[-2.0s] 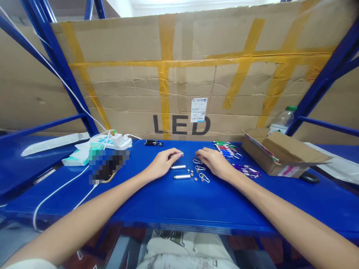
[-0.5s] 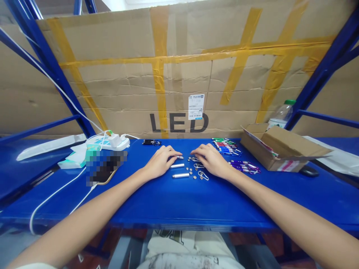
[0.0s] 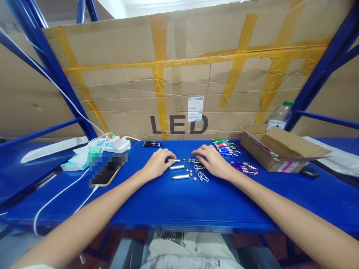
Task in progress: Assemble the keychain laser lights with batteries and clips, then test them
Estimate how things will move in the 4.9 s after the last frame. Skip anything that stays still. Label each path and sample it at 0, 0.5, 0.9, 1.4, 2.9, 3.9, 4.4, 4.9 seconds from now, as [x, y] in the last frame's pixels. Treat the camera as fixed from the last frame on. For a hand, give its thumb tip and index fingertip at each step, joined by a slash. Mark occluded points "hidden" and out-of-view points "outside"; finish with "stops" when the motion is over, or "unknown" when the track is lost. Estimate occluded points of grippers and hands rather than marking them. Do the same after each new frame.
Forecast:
silver laser light tube: [181, 177] [181, 177] [181, 177] [183, 175] [182, 162] [181, 167] [183, 170] [185, 174]
left hand: [174, 161]/[176, 160] [173, 159]/[172, 161] [186, 172]/[184, 171] [187, 176]/[187, 176] [182, 165]/[186, 162] [186, 171]/[185, 166] [188, 173]/[187, 169] [189, 178]/[187, 173]
right hand: [197, 155]/[191, 155] [199, 154]/[193, 153] [198, 154]/[194, 154] [197, 155]/[194, 157] [191, 174]/[197, 176] [196, 166]/[197, 167] [197, 165]/[195, 165] [194, 165]/[192, 165]

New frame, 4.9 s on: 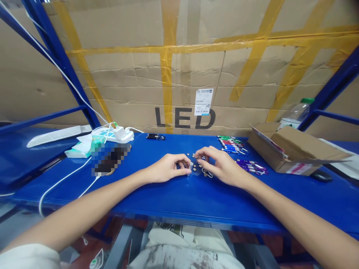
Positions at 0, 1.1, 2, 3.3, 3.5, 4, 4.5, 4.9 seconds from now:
right hand: [199, 160]/[196, 160] [193, 166]/[194, 165] [197, 163]/[197, 165] [195, 165]/[193, 164] [194, 166]/[193, 165] [207, 171]/[208, 174] [207, 177]/[204, 178] [201, 167]/[201, 166]

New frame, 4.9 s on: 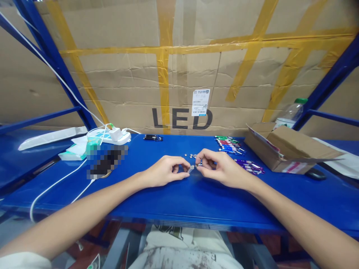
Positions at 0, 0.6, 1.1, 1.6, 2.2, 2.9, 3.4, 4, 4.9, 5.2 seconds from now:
silver laser light tube: [189, 170] [190, 170] [189, 169] [188, 165] [186, 160] [188, 163] stops
silver end cap with ring: hidden hidden hidden [198, 166] [198, 164] [194, 159] [194, 164] [193, 161] [192, 165] [192, 164]
left hand: [189, 175]/[191, 171] [190, 175]/[191, 171] [190, 175]/[190, 170] [189, 170]/[190, 166] [188, 164]/[189, 160] [188, 167]/[191, 163] [189, 167]/[192, 166] [188, 165]/[190, 164] [186, 167]/[188, 164] [187, 167]/[185, 165]
right hand: [199, 168]/[199, 166] [196, 169]/[195, 165] [196, 171]/[191, 166] [203, 157]/[201, 156] [203, 169]/[204, 173] [198, 161]/[195, 160] [196, 163]/[194, 161] [197, 161]/[193, 158] [193, 163]/[195, 161] [191, 164]/[195, 161]

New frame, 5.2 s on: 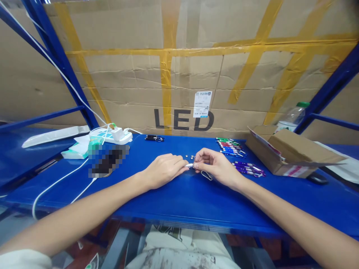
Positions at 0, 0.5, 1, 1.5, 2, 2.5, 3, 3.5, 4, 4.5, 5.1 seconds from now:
silver laser light tube: [187, 166] [189, 163] [189, 164] [189, 164] [191, 151] [187, 167] [188, 171] [187, 175] [185, 176] [187, 176] [187, 159]
metal keychain clip: [207, 176] [207, 176] [207, 176] [207, 176] [207, 176] [207, 176] [207, 176] [207, 176] [206, 174] [204, 177] [202, 164]
silver end cap with ring: [193, 165] [194, 162] [195, 164] [194, 164] [200, 152] [195, 166] [194, 170] [194, 175] [194, 177] [195, 177] [193, 158]
left hand: [188, 168]/[186, 166] [192, 160]/[190, 170] [194, 163]/[192, 172] [191, 163]/[187, 173] [183, 155]/[182, 155] [186, 164]/[186, 162] [188, 173]/[185, 170] [187, 176]/[184, 175] [187, 179]/[186, 174] [188, 177]/[185, 176] [187, 159]/[188, 159]
right hand: [193, 165]/[197, 162] [198, 162]/[196, 164] [198, 164]/[196, 167] [196, 162]/[197, 167] [204, 151]/[205, 155] [197, 163]/[200, 169] [195, 166]/[199, 172] [200, 156]/[202, 162] [202, 167]/[205, 172] [199, 179]/[207, 180] [201, 154]/[201, 162]

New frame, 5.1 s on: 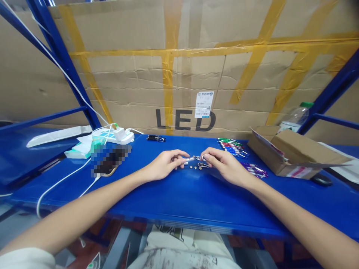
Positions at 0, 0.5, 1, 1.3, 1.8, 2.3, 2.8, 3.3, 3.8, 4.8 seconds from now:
silver laser light tube: [188, 159] [186, 155] [187, 158] [188, 162] [188, 165] [188, 165] [188, 157] [189, 163] [186, 178] [187, 180]
metal keychain clip: [204, 164] [201, 158] [199, 159] [199, 160] [199, 161] [199, 162] [198, 158] [201, 164] [201, 184] [202, 185]
silver end cap with ring: [194, 158] [191, 150] [192, 156] [194, 161] [195, 165] [195, 166] [193, 155] [196, 163] [194, 179] [196, 181]
left hand: [188, 160]/[189, 159] [189, 156]/[188, 158] [189, 161]/[188, 158] [190, 166]/[190, 161] [190, 169]/[190, 164] [190, 169]/[189, 165] [188, 161]/[188, 158] [188, 165]/[188, 165] [191, 181]/[191, 180] [184, 167]/[185, 166]
right hand: [202, 155]/[203, 162] [202, 159]/[192, 153] [199, 162]/[196, 158] [199, 161]/[194, 161] [199, 163]/[191, 157] [199, 164]/[190, 161] [199, 161]/[191, 158] [200, 161]/[198, 168] [200, 162]/[205, 173] [197, 170]/[189, 169]

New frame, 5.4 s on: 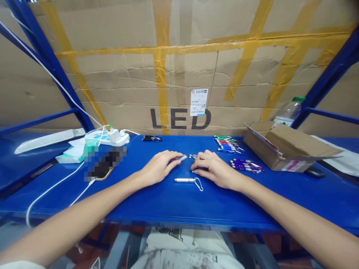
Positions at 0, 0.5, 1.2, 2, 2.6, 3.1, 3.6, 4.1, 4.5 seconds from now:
silver laser light tube: [182, 158] [182, 161] [184, 165] [185, 167] [186, 166] [186, 169] [187, 170] [185, 163] [186, 163]
left hand: [181, 161]/[184, 157] [183, 165]/[182, 162] [186, 170]/[187, 164] [185, 171]/[190, 168] [188, 172]/[190, 167] [191, 175]/[191, 170] [191, 175]/[191, 171] [186, 168]/[188, 164] [186, 169]/[189, 163]
right hand: [194, 169]/[191, 173] [195, 166]/[194, 170] [194, 163]/[194, 163] [193, 166]/[192, 164] [193, 164]/[190, 162] [188, 170]/[191, 167] [188, 171]/[192, 168] [196, 158]/[194, 160] [193, 167]/[191, 169]

